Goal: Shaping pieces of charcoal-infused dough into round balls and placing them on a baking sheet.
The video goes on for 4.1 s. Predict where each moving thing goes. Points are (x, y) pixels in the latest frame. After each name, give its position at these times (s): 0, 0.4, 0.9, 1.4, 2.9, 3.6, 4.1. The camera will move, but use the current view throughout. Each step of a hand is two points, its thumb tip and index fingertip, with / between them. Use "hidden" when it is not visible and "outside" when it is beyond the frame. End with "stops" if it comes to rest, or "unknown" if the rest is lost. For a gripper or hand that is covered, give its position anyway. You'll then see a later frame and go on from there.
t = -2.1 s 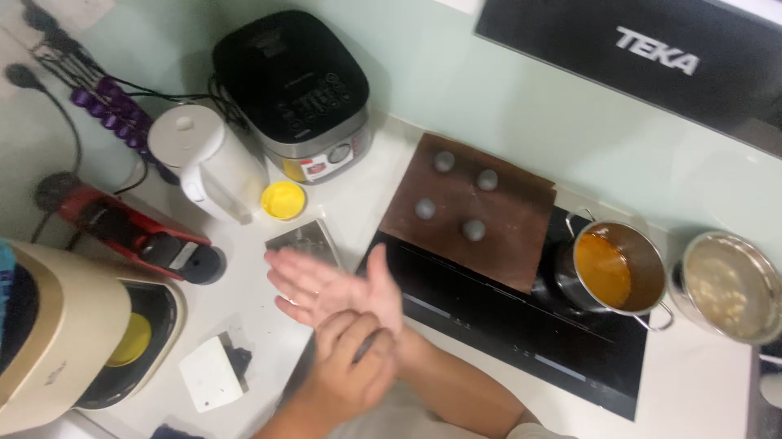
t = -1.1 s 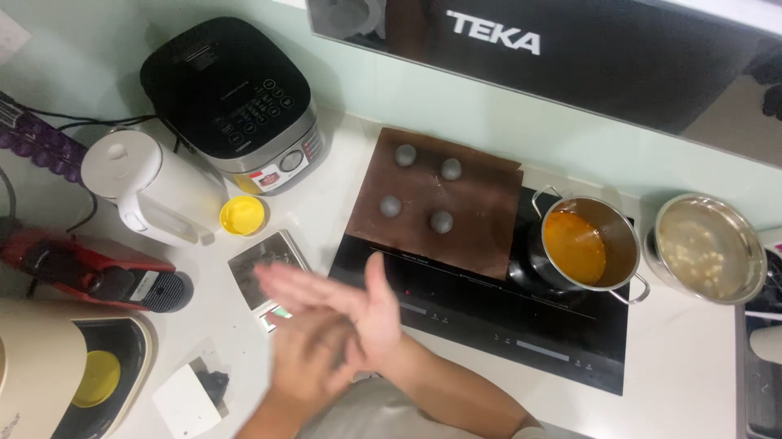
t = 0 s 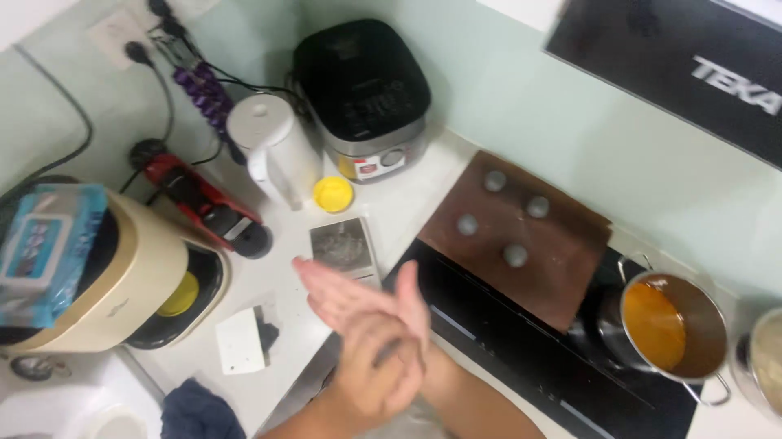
dark gray dough ball: (386, 351) (349, 341) (349, 349) hidden (356, 342) (343, 333) (355, 345)
left hand: (414, 353)/(405, 347) (374, 341)/(362, 324) (380, 348)/(369, 337) (374, 329)/(358, 319) (387, 346)/(378, 332) (371, 349)/(359, 328) (382, 346)/(371, 334)
right hand: (421, 259)/(309, 268) (401, 243)/(295, 259) (373, 247)/(265, 273) (359, 256)/(258, 274) (381, 252)/(272, 270) (397, 253)/(288, 270) (381, 248)/(271, 272)

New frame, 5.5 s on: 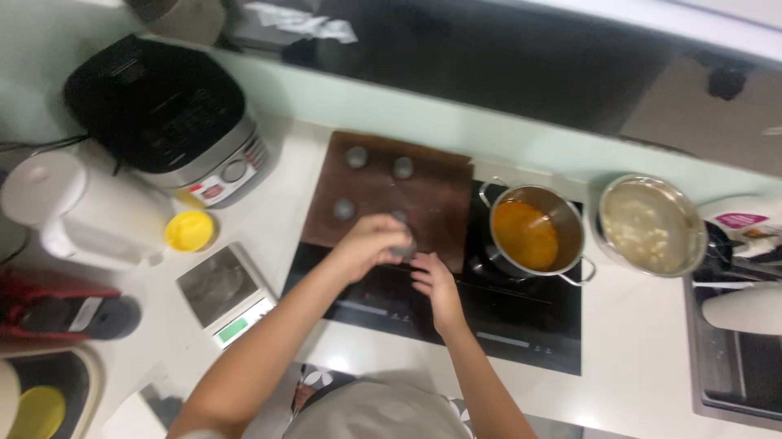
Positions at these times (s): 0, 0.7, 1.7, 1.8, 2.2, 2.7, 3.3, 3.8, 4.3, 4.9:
dark gray dough ball: (402, 246) hidden (439, 172) (439, 173) (461, 151) (430, 177) (437, 167) (427, 176) stops
white plastic dough scraper: (132, 421) (132, 421) (132, 421) (132, 421) (132, 421) (132, 421) (132, 421) (151, 418) outside (133, 391)
dark gray dough lump: (167, 411) (167, 411) (167, 411) (167, 411) (167, 411) (167, 411) (167, 411) (167, 411) (136, 405) hidden
left hand: (405, 238)/(404, 233) (451, 177)/(450, 153) (316, 353)/(314, 347) (321, 355)/(319, 344) (326, 361)/(322, 347) (318, 367)/(317, 357) (245, 409)/(245, 398) (165, 409)/outside outside (132, 385)/(134, 395)
right hand: (435, 254)/(417, 255) (437, 260)/(440, 232) (439, 185)/(436, 167) (441, 186)/(437, 168) (456, 166)/(459, 152) (428, 189)/(426, 166) (429, 176)/(438, 156) (221, 269)/(212, 262) (143, 415)/(131, 394) (145, 390)/(142, 362)

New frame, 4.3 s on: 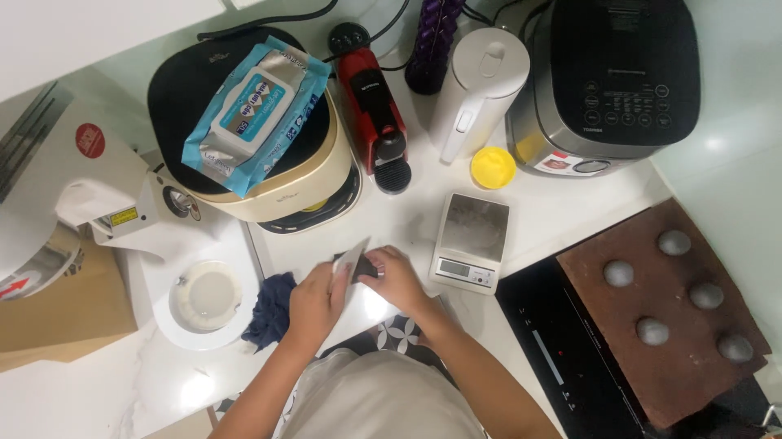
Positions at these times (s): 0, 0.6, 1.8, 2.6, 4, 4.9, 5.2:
white plastic dough scraper: (348, 268) (358, 248) (345, 277) (370, 303) (359, 279) (368, 269) (364, 249)
dark gray dough piece: hidden (383, 253) (470, 232) stops
left hand: (347, 270)/(343, 267) (362, 246)/(352, 250) (348, 276)/(331, 271) (370, 300)/(357, 278) (362, 273)/(346, 267) (369, 261)/(363, 255) (368, 243)/(361, 244)
right hand: (362, 279)/(365, 256) (370, 261)/(384, 240) (375, 276)/(375, 260) (465, 247)/(468, 231) (374, 280)/(376, 259) (396, 248)/(391, 233) (381, 252)/(377, 238)

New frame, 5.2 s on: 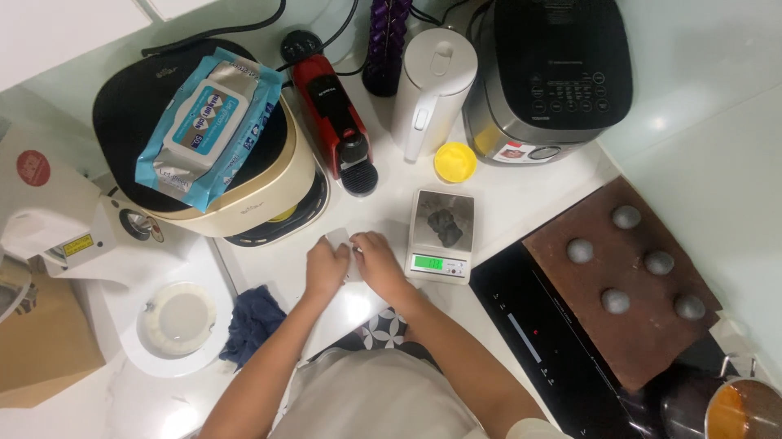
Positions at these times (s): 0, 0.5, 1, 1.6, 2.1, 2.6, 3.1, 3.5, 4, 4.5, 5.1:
white plastic dough scraper: (340, 252) (322, 278) (329, 278) (459, 235) (395, 249) (335, 262) (347, 270) (342, 274) (335, 280) stops
dark gray dough piece: (445, 227) (445, 227) (445, 227) (445, 227) (445, 227) (445, 227) (445, 227) (445, 227) (453, 223) (487, 279) (465, 342)
left hand: (344, 245)/(337, 248) (323, 273)/(313, 271) (329, 270)/(316, 270) (447, 243)/(442, 232) (377, 220)/(365, 213) (339, 269)/(325, 268) (347, 272)/(338, 268) (360, 260)/(333, 238) (444, 227)/(447, 217) (478, 297)/(494, 246) (478, 321)/(490, 281)
right hand: (358, 253)/(353, 240) (352, 265)/(353, 254) (367, 259)/(358, 250) (455, 247)/(464, 246) (408, 276)/(410, 260) (351, 273)/(353, 252) (354, 268)/(356, 266) (443, 231)/(444, 221) (455, 249)/(460, 233) (498, 234)/(449, 218) (488, 282)/(403, 262)

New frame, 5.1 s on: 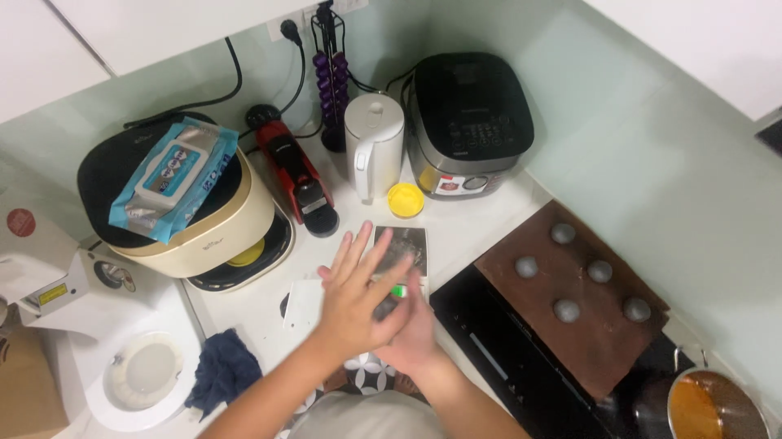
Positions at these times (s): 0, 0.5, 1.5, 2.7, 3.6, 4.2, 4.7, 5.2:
dark gray dough piece: (386, 306) (385, 314) (382, 333) (406, 332) (390, 319) (398, 317) (444, 366) (490, 415)
left hand: (404, 295)/(406, 255) (409, 354)/(432, 332) (397, 331)/(389, 311) (419, 330)/(412, 308) (405, 314)/(404, 301) (422, 314)/(418, 305) (432, 372)/(432, 360) (507, 428)/(519, 417)
right hand: (414, 264)/(345, 260) (454, 242)/(358, 229) (444, 259)/(350, 252) (478, 271)/(370, 256) (448, 259)/(346, 259) (455, 260)/(353, 253) (491, 294)/(398, 259) (558, 354)/(453, 306)

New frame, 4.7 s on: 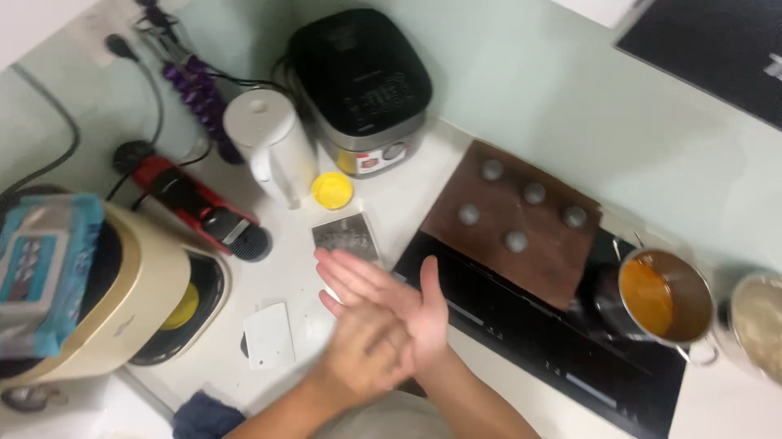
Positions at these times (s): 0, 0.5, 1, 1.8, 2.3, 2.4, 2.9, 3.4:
dark gray dough piece: (418, 343) (480, 370) hidden hidden hidden hidden hidden hidden
left hand: (410, 352)/(404, 341) (498, 374)/(503, 362) (575, 366)/(579, 366) (571, 346)/(575, 339) (581, 363)/(586, 349) (592, 360)/(592, 357) (599, 387)/(601, 378) (572, 388)/(577, 373)
right hand: (437, 256)/(336, 254) (520, 289)/(409, 279) (597, 309)/(496, 301) (595, 306)/(498, 298) (618, 300)/(519, 291) (604, 305)/(502, 296) (607, 307)/(509, 294) (615, 303)/(515, 293)

